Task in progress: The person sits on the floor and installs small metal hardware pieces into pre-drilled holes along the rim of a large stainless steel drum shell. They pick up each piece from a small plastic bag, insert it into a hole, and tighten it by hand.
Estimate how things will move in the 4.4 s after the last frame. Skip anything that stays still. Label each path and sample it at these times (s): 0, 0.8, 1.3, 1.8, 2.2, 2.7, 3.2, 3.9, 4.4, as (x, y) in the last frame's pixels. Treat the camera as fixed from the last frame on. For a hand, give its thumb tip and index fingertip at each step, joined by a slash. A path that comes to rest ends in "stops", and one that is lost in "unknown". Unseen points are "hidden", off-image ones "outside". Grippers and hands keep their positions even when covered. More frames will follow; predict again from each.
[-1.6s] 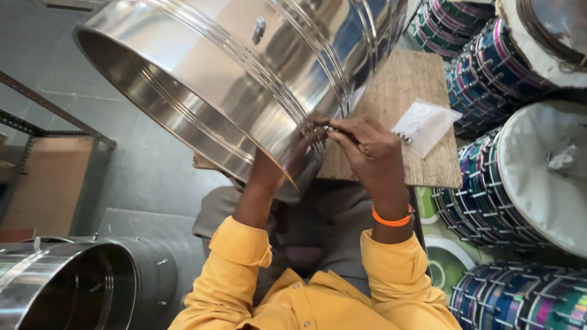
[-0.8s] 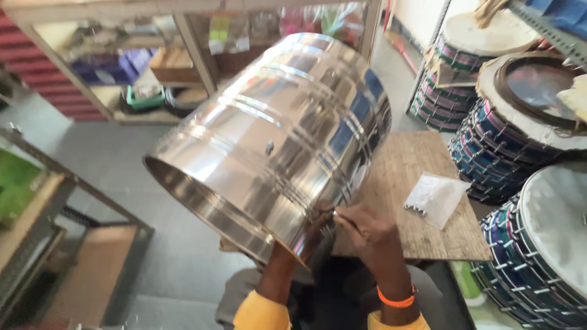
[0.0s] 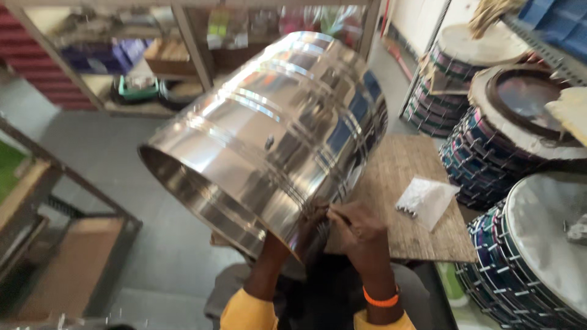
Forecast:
large stainless steel drum shell: (271, 145) (267, 162) stops
left hand: (321, 213)/(324, 205) (318, 223)/(322, 208) (326, 216)/(330, 208) (323, 216)/(324, 204) (322, 218)/(325, 209) (322, 217)/(322, 205) (316, 221)/(318, 207) (314, 224)/(320, 208) (309, 218)/(319, 206)

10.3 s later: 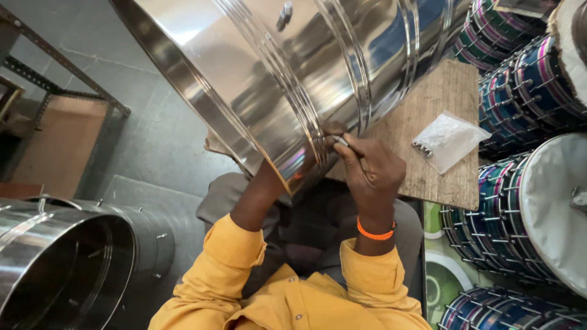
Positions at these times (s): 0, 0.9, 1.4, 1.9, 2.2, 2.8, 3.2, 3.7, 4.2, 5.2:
large stainless steel drum shell: (284, 55) (293, 65) (263, 63) (237, 61) (241, 61) (241, 66) (238, 65) (244, 64) (242, 65) (236, 68)
small chrome metal lug: (341, 140) (333, 176) (292, 157) (281, 138) (269, 139) (283, 142) (272, 143) (272, 141) (279, 137) (286, 128)
left hand: (326, 143)/(337, 132) (339, 160)/(346, 149) (323, 157)/(323, 154) (306, 129)/(316, 134) (311, 141)/(316, 136) (316, 140)/(324, 134) (314, 138)/(325, 131) (320, 143)/(327, 127) (319, 141)/(325, 122) (255, 122)/(286, 113)
right hand: (337, 146)/(350, 138) (355, 162)/(347, 168) (325, 156)/(329, 155) (316, 131)/(317, 156) (297, 144)/(318, 141) (317, 134)/(321, 149) (308, 153)/(320, 149) (309, 153)/(317, 137) (315, 141)/(321, 148) (317, 149)/(331, 125)

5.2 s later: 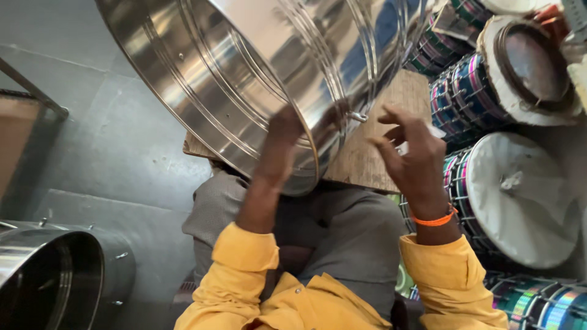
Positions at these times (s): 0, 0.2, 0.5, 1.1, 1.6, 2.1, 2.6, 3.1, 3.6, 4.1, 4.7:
large stainless steel drum shell: (271, 60) (296, 62) (286, 51) (320, 60) (307, 48) (297, 47) (317, 43) (317, 43) (317, 43) (290, 37) (333, 47)
small chrome metal lug: (358, 116) (397, 121) (389, 104) (388, 42) (377, 32) (381, 25) (445, 13) (445, 13) outside outside outside
small chrome metal lug: hidden hidden hidden hidden hidden (393, 144) (366, 193) (338, 193) (356, 168) (362, 172) (346, 182)
left hand: (294, 114)/(316, 106) (317, 204)/(322, 147) (345, 169)/(325, 154) (320, 147)/(307, 122) (337, 183)/(328, 161) (338, 189)/(316, 184) (344, 212)/(345, 184) (334, 198)/(336, 186) (301, 146)/(283, 123) (317, 163)/(308, 143) (324, 184)/(311, 169)
right hand: (369, 137)/(384, 114) (391, 168)/(392, 158) (381, 203)/(384, 193) (391, 159)/(390, 150) (384, 148)/(387, 141) (390, 146)/(391, 140) (376, 192)/(387, 181) (346, 194)/(343, 181) (363, 170)/(361, 157) (371, 175)/(367, 165) (357, 183)/(352, 175)

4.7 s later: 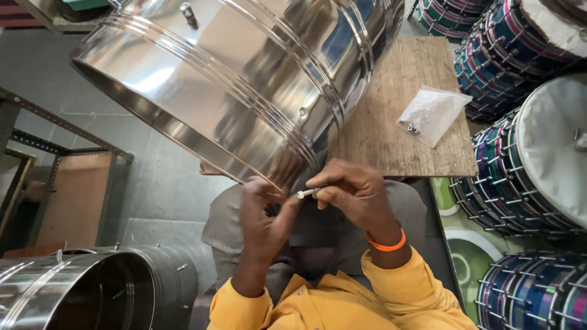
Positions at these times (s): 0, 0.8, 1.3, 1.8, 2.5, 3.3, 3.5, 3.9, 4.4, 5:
large stainless steel drum shell: (248, 69) (233, 65) (233, 65) (233, 65) (223, 68) (256, 79) (244, 74) (240, 73) (251, 80) (258, 80)
small chrome metal lug: (188, 14) (182, 4) hidden hidden hidden (265, 31) (262, 33) (257, 35) (252, 38) (259, 38)
small chrome metal lug: (307, 192) (299, 196) (303, 196) (297, 195) (349, 156) (391, 134) (340, 151) (338, 119) (344, 128) (350, 134)
left hand: (295, 196)/(275, 184) (288, 197)/(282, 192) (288, 198)/(285, 195) (288, 196)/(286, 196) (272, 153)/(278, 145) (297, 165)/(299, 168) (285, 151)/(293, 137) (290, 169)/(288, 144) (291, 154)/(288, 138) (342, 139)/(344, 130)
right hand: (320, 193)/(314, 184) (304, 201)/(307, 194) (302, 205)/(304, 188) (301, 200)/(300, 193) (354, 161)/(354, 149) (407, 136)/(385, 137) (353, 149)/(338, 147) (343, 122)/(349, 111) (355, 131)/(357, 121) (355, 138)/(356, 128)

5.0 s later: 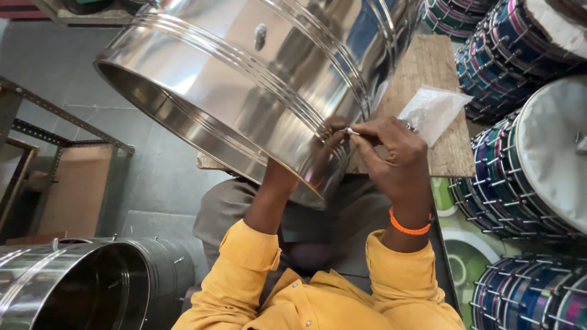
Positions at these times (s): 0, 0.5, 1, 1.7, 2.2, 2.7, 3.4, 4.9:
small chrome metal lug: (260, 36) (262, 37) (259, 38) (268, 31) (263, 30) (255, 34) (248, 30) (268, 34)
left hand: (343, 137)/(345, 128) (344, 137)/(347, 128) (342, 138)/(345, 126) (348, 133)/(351, 123) (346, 123)/(347, 106) (335, 142)/(337, 128) (332, 136)/(341, 127) (342, 128)/(349, 121)
right hand: (356, 136)/(357, 126) (354, 135)/(355, 125) (351, 136)/(354, 126) (347, 138)/(351, 129) (346, 139)/(352, 129) (350, 138)/(355, 127) (342, 132)/(351, 126) (346, 132)/(356, 128)

